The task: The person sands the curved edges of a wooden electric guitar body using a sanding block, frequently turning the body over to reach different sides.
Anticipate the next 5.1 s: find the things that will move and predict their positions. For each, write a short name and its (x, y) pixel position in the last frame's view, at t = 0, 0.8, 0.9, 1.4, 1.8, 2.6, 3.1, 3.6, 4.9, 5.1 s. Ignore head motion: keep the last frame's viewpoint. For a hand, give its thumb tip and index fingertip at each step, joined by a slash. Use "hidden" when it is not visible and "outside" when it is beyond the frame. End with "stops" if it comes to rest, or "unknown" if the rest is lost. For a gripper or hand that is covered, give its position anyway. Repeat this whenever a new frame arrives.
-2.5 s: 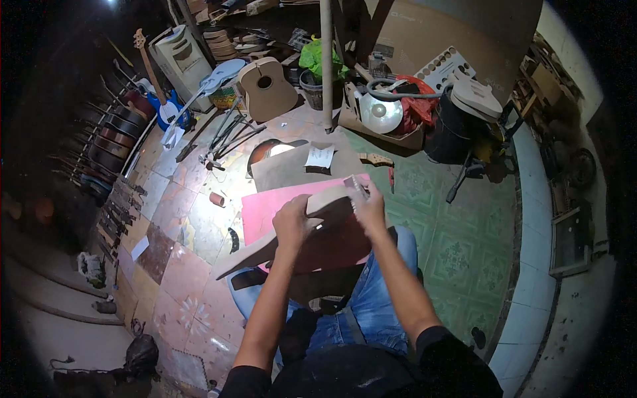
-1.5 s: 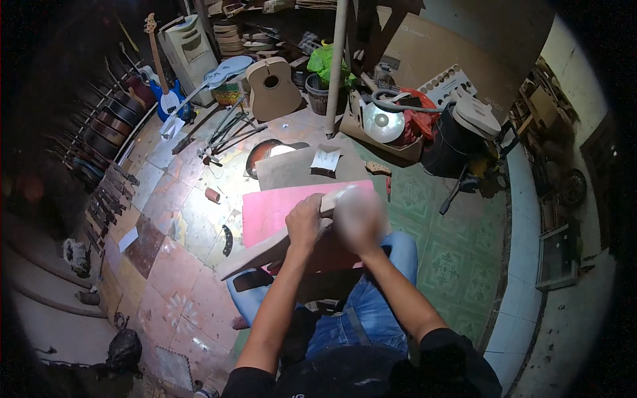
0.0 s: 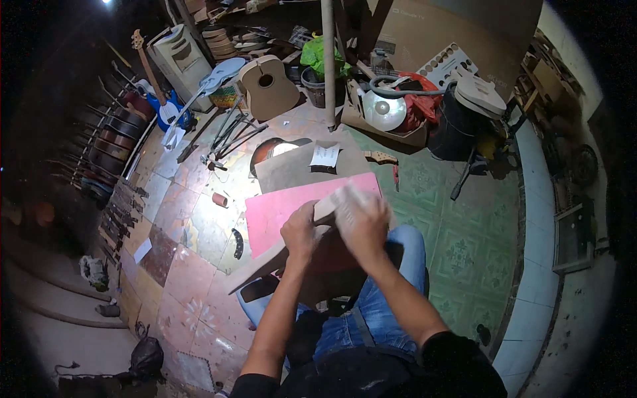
unfinished wooden electric guitar body: (307, 237) (306, 231) (309, 229) (307, 232) (301, 248) (298, 253) (298, 254) (296, 255) (320, 236) (316, 237)
sanding block: (346, 202) (360, 209) (367, 199) (358, 199) (351, 209) (332, 222) (333, 219) (329, 220) (382, 240) (366, 235)
left hand: (327, 223)/(318, 202) (329, 227)/(317, 204) (333, 225)/(316, 203) (329, 222)/(318, 201) (337, 226)/(324, 205) (342, 222)/(323, 203) (342, 219)/(321, 200) (337, 218)/(319, 200) (354, 194)/(353, 190) (340, 197)/(337, 191)
right hand: (344, 209)/(350, 187) (356, 208)/(366, 195) (357, 203)/(366, 195) (342, 213)/(355, 195) (349, 213)/(352, 192) (339, 225)/(335, 202) (338, 222)/(335, 199) (335, 224)/(332, 201) (370, 228)/(366, 225) (357, 232)/(358, 229)

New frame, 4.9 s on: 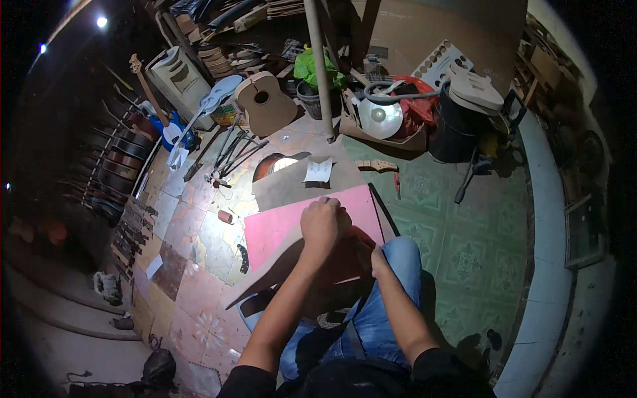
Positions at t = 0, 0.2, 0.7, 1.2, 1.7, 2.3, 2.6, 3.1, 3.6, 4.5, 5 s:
unfinished wooden electric guitar body: (309, 254) (305, 255) (306, 250) (313, 221) (294, 231) (323, 211) (324, 208) (330, 210) (330, 207) (319, 195) (314, 196)
sanding block: (374, 253) (359, 248) (360, 243) (374, 187) (334, 186) (329, 213) (326, 219) (365, 172) (335, 217) (356, 182) (328, 199)
left hand: (334, 212)/(333, 208) (319, 217)/(317, 211) (308, 230)/(295, 212) (290, 241)/(275, 218) (279, 247)/(264, 223) (323, 228)/(309, 210) (321, 231)/(309, 209) (321, 227)/(310, 206) (318, 229)/(305, 211) (294, 220)/(282, 190) (296, 226)/(284, 196)
right hand: (361, 241)/(358, 238) (349, 246)/(351, 242) (357, 235)/(359, 227) (370, 191)/(376, 169) (331, 195)/(334, 167) (340, 207)/(344, 181) (335, 213)/(338, 188) (353, 188)/(357, 167) (336, 221)/(343, 198) (330, 184)/(344, 173) (327, 197)/(331, 174)

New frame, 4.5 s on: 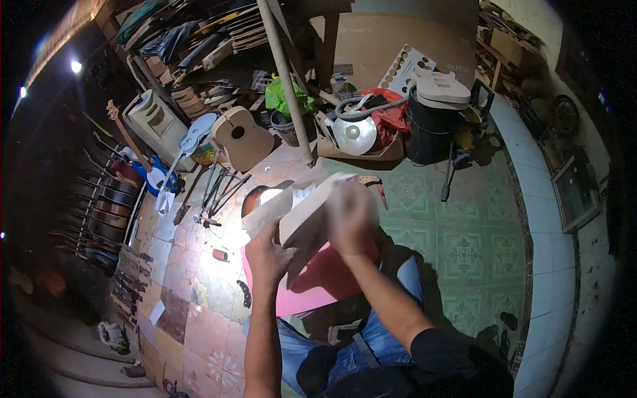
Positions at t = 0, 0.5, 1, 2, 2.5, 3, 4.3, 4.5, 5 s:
unfinished wooden electric guitar body: (313, 219) (307, 220) (314, 224) (324, 219) (316, 220) (316, 222) (319, 227) (311, 227) (318, 237)
sanding block: (345, 201) (321, 221) (335, 201) (356, 175) (347, 174) (350, 176) (344, 208) (314, 245) (344, 201)
left hand: (292, 246)/(277, 219) (295, 252)/(280, 225) (306, 247)/(289, 227) (312, 252)/(299, 228) (325, 221)/(320, 205) (321, 233)/(315, 212) (319, 249)/(300, 234) (307, 255)/(286, 240) (314, 258)/(296, 240)
right hand: (321, 206)/(333, 194) (321, 220)/(321, 197) (329, 216)/(327, 196) (351, 182)/(352, 168) (344, 180)/(350, 164) (345, 181)/(352, 167) (341, 217)/(341, 191) (319, 240)/(316, 215) (334, 223)/(338, 196)

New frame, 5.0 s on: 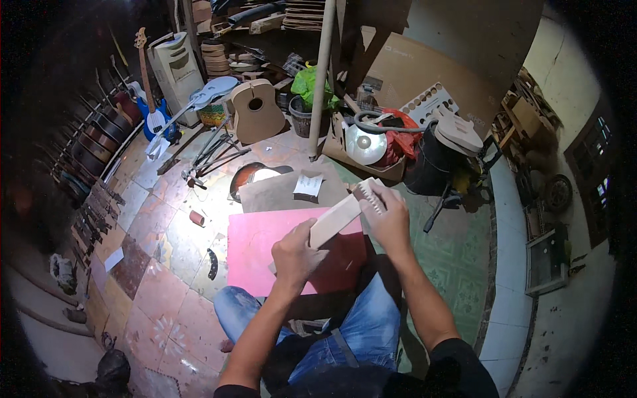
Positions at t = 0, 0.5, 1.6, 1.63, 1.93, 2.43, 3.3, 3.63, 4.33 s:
unfinished wooden electric guitar body: (333, 223) (328, 233) (339, 244) (336, 244) (340, 237) (342, 231) (346, 222) (349, 212) (318, 235)
sanding block: (370, 197) (345, 249) (394, 209) (385, 215) (391, 210) (346, 245) (378, 189) (389, 189) (359, 201)
left hand: (322, 243)/(313, 220) (326, 262)/(317, 234) (342, 280)/(334, 249) (341, 280)/(334, 249) (333, 276)/(330, 242) (318, 271)/(311, 241) (354, 229)/(353, 209) (336, 221)/(324, 200) (300, 257)/(289, 212)
right hand: (355, 214)/(365, 190) (346, 249)/(348, 225) (383, 224)/(381, 205) (382, 227)/(380, 208) (378, 222)/(386, 204) (344, 253)/(349, 225) (372, 193)/(383, 181) (385, 189)/(388, 179) (354, 207)/(358, 185)

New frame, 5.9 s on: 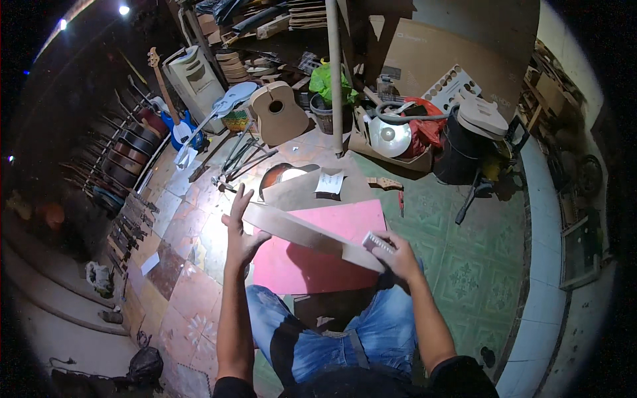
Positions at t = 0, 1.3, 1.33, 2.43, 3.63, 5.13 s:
unfinished wooden electric guitar body: (311, 237) (326, 238) (327, 240) (325, 249) (320, 252) (324, 248)
sanding block: (378, 246) (394, 242) (396, 239) (390, 213) (368, 237) (387, 219)
left hand: (276, 233)/(249, 191) (340, 236)/(344, 215) (341, 239)/(346, 217) (372, 239)/(357, 227) (367, 239)/(352, 228) (363, 244)/(351, 231)
right hand: (374, 253)/(373, 237) (390, 243)/(396, 231) (393, 238)/(399, 226) (382, 220)/(390, 206) (371, 227)/(379, 215) (383, 222)/(390, 212)

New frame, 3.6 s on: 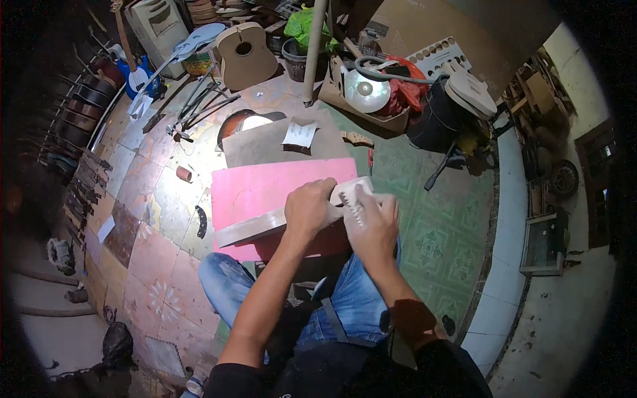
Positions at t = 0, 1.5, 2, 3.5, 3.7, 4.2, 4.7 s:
unfinished wooden electric guitar body: (294, 217) (299, 213) (300, 211) (306, 211) (300, 213) (298, 217) (300, 226)
sanding block: (352, 204) (374, 185) (374, 186) (383, 179) (376, 189) (371, 197) (376, 194)
left hand: (349, 205)/(333, 191) (345, 211)/(332, 194) (340, 210)/(327, 190) (346, 210)/(332, 193) (345, 212)/(331, 197) (344, 214)/(331, 197) (351, 229)/(340, 212)
right hand: (357, 194)/(368, 180) (370, 187)/(378, 177) (368, 187)/(373, 178) (373, 183)/(377, 177) (372, 188)/(379, 179) (370, 191)/(379, 182) (377, 195)/(380, 182)

